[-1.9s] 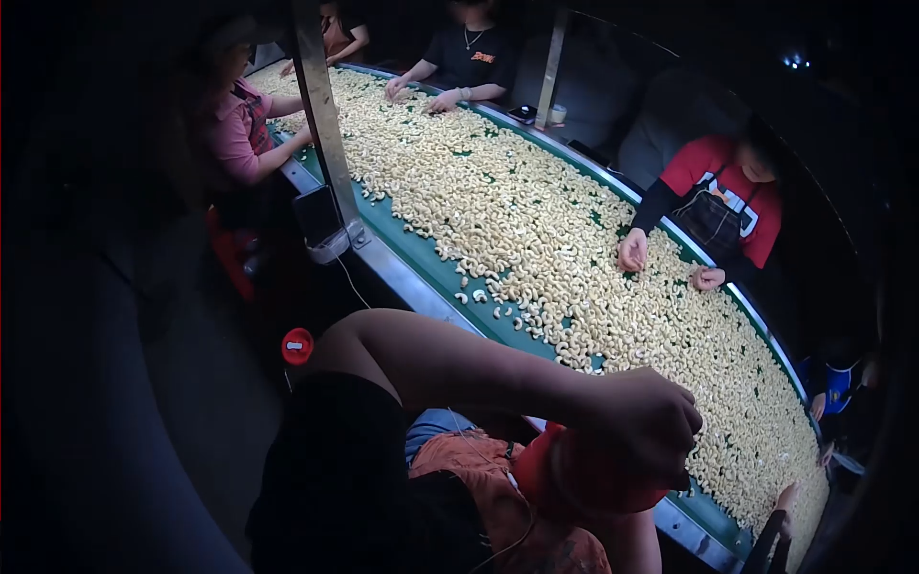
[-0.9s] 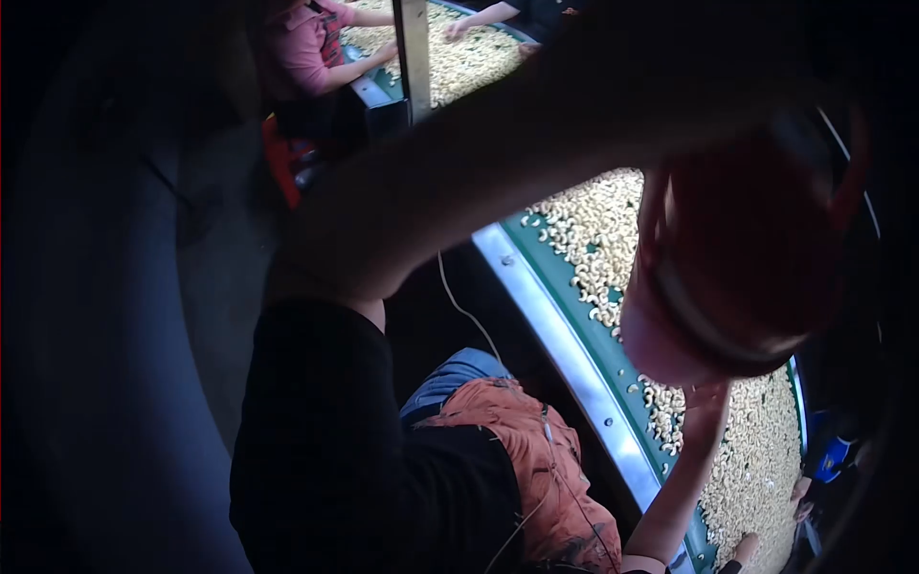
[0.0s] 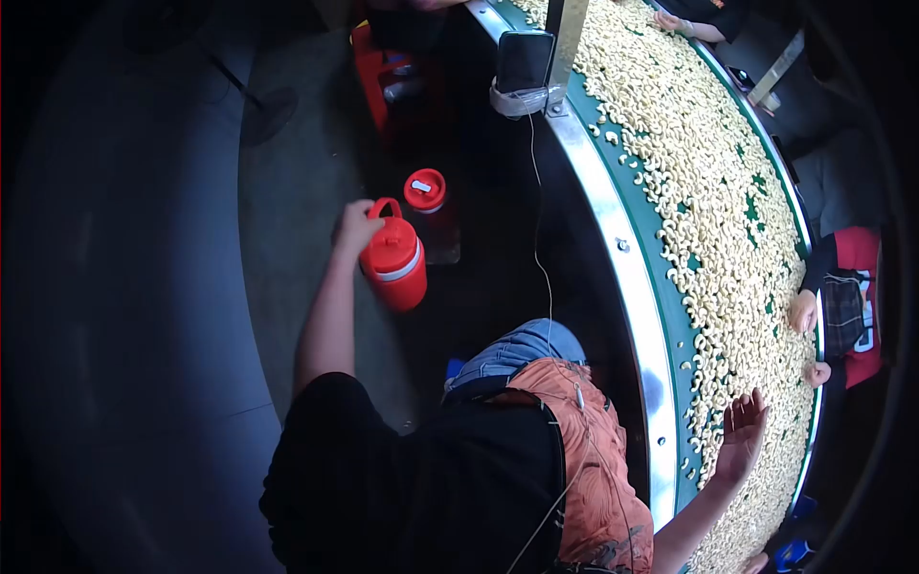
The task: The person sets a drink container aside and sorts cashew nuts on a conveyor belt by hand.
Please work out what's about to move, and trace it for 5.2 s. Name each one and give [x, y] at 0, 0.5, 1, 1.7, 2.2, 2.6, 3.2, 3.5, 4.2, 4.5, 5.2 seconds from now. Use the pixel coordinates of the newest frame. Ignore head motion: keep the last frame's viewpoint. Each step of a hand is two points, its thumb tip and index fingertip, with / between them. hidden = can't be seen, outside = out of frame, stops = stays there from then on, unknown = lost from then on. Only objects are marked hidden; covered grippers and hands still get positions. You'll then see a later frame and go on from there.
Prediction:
red drink jug with handle: [393, 263] [413, 246] [421, 275] [442, 307] stops
left hand: [379, 220]/[378, 210] [402, 242]/[400, 233] [408, 263]/[403, 253] [529, 255]/[529, 241] [727, 438]/[727, 432] [723, 439]/[723, 437] [711, 445]/[710, 440] [721, 468]/[719, 467] [729, 508]/[726, 505] [701, 534]/[702, 530] [698, 549]/[697, 545]
right hand: [769, 412]/[756, 390] [751, 427]/[739, 409] [731, 445]/[722, 431] [672, 502]/[678, 496] [677, 527]/[681, 521] [722, 476]/[723, 473] [702, 518]/[702, 514] [714, 529]/[710, 528] [697, 529]/[696, 528] [677, 568]/[673, 566] [676, 567]/[677, 564]

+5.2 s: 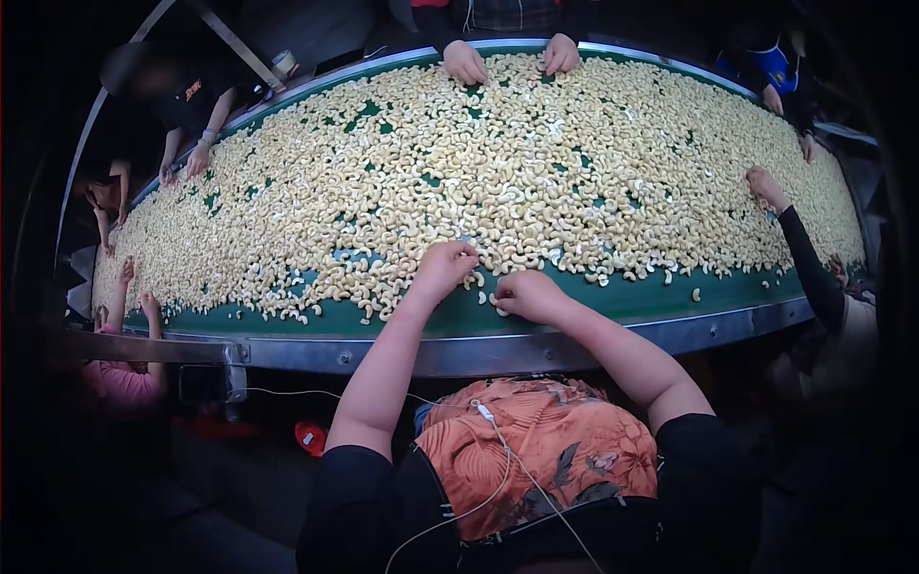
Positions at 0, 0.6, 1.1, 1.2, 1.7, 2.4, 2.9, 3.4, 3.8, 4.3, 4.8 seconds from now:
left hand: [471, 260]/[470, 261] [502, 223]/[501, 221] [548, 219]/[546, 215] [553, 218]/[550, 215] [577, 219]/[573, 219] [624, 231]/[616, 227] [667, 227]/[661, 226] [690, 215]/[684, 214] [704, 221]/[698, 220] [714, 231]/[709, 232] [735, 235]/[732, 233]
right hand: [501, 296]/[503, 292] [553, 276]/[556, 279] [592, 239]/[591, 239] [607, 240]/[605, 242] [596, 258]/[592, 255] [650, 231]/[649, 230] [689, 244]/[683, 242] [704, 226]/[702, 222] [729, 228]/[726, 231] [714, 254]/[715, 253] [767, 240]/[764, 246]

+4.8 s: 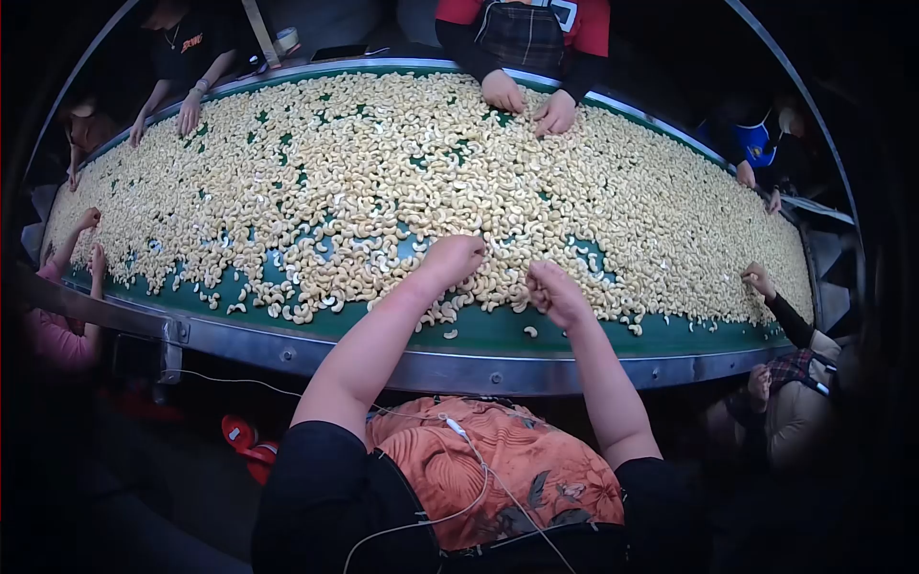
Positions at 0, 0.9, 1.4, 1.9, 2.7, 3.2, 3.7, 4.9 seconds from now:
handful of cashews: hidden hidden [636, 291] hidden hidden hidden [700, 332] [764, 342]
left hand: [479, 258]/[479, 256] [526, 269]/[523, 264] [528, 287]/[526, 285] [558, 296]/[552, 297] [600, 292]/[594, 291] [653, 300]/[648, 297] [668, 285]/[664, 282] [716, 267]/[712, 266]
right hand: [531, 266]/[529, 275] [536, 283]/[538, 275] [645, 269]/[638, 272] [653, 285]/[650, 287] [626, 312]/[628, 305] [675, 306]/[670, 305] [697, 317]/[693, 317] [767, 329]/[766, 329]

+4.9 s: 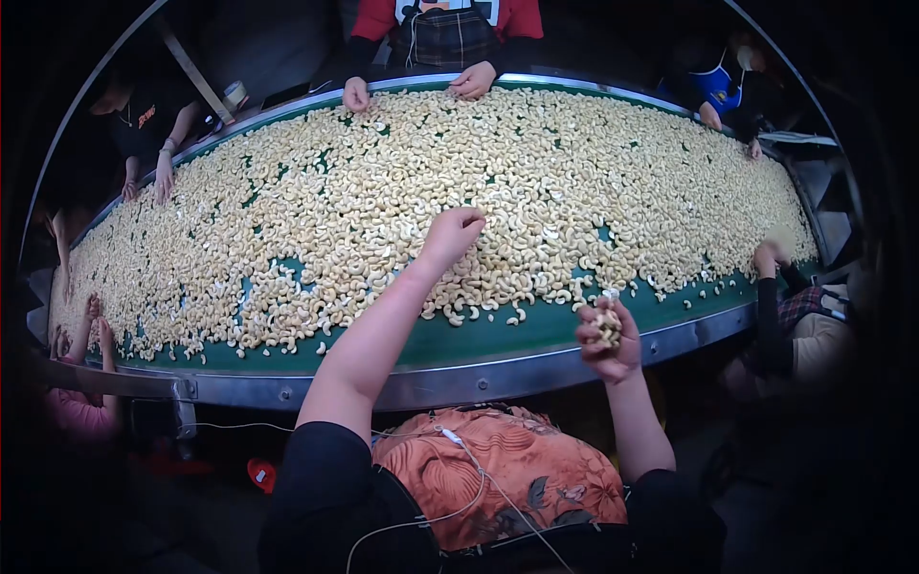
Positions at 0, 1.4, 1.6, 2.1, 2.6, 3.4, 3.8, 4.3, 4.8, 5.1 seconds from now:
left hand: [482, 225]/[481, 224] [544, 201]/[546, 197] [556, 191]/[554, 191] [564, 202]/[561, 202] [625, 236]/[625, 234] [621, 242]/[621, 236] [619, 243]/[618, 236] [617, 227]/[612, 221] [615, 202]/[608, 200] [607, 198]/[602, 197]
right hand: [616, 303]/[605, 305] [609, 315]/[611, 300] [620, 313]/[622, 299] [638, 291]/[642, 271] [647, 264]/[647, 249] [608, 200]/[607, 197] [609, 203]/[604, 198] [637, 204]/[637, 206] [698, 237]/[697, 240] [711, 258]/[707, 260]

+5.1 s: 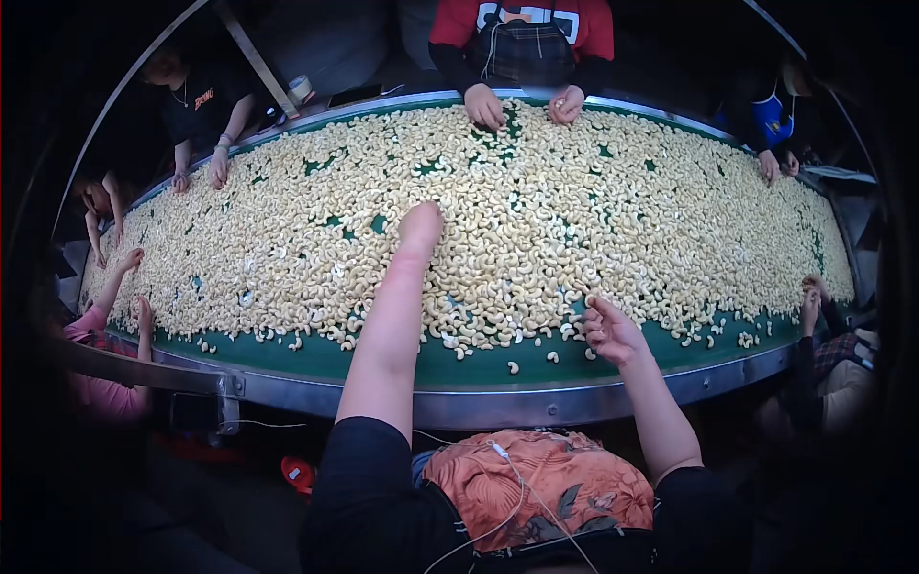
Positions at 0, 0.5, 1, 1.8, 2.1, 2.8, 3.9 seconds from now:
left hand: [438, 216]/[436, 215] [516, 239]/[512, 238] [508, 247]/[508, 252] [506, 246]/[515, 251] [591, 250]/[594, 262] [662, 246]/[657, 243] [712, 255]/[708, 256]
right hand: [599, 297]/[591, 301] [603, 312]/[602, 307] [536, 233]/[535, 231] [598, 304]/[594, 299] [783, 417]/[783, 409] [753, 327]/[749, 332] [725, 245]/[721, 245]

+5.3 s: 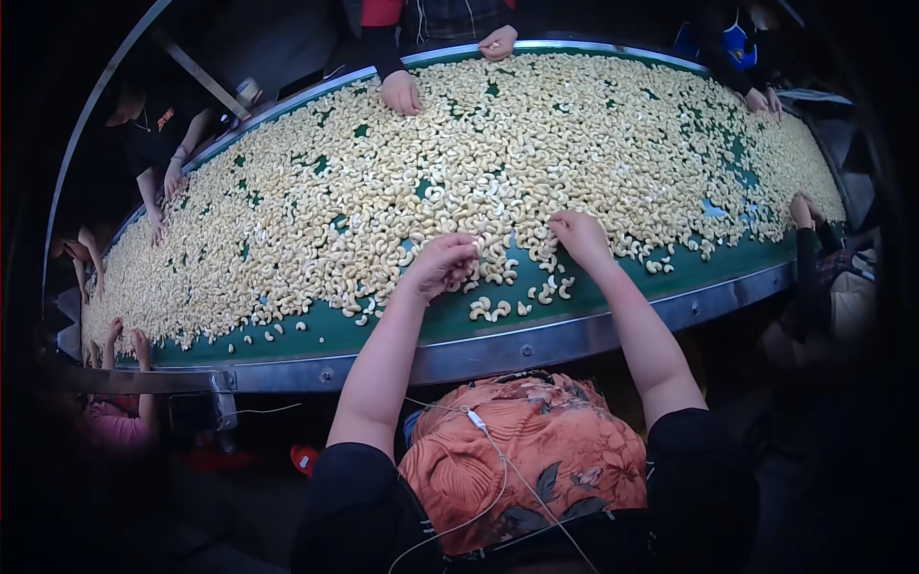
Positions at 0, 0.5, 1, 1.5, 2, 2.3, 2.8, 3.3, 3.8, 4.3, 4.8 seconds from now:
handful of cashews: hidden hidden hidden hidden hidden [626, 238] [651, 245] [674, 251] [699, 257] [753, 245] [805, 300]
left hand: [473, 248]/[473, 253] [544, 260]/[541, 251] [527, 251]/[523, 255] [535, 250]/[532, 251] [554, 182]/[552, 181] [550, 188]/[545, 187] [526, 188]/[519, 183] [596, 231]/[591, 234] [711, 239]/[703, 237] [616, 218]/[614, 212] [606, 226]/[601, 222]
right hand: [552, 226]/[554, 223] [596, 225]/[592, 232] [570, 213]/[575, 213] [577, 199]/[575, 203] [595, 237]/[590, 234] [614, 219]/[614, 227] [626, 212]/[623, 212] [663, 230]/[664, 239] [692, 224]/[681, 238] [752, 223]/[748, 223] [811, 286]/[806, 282]

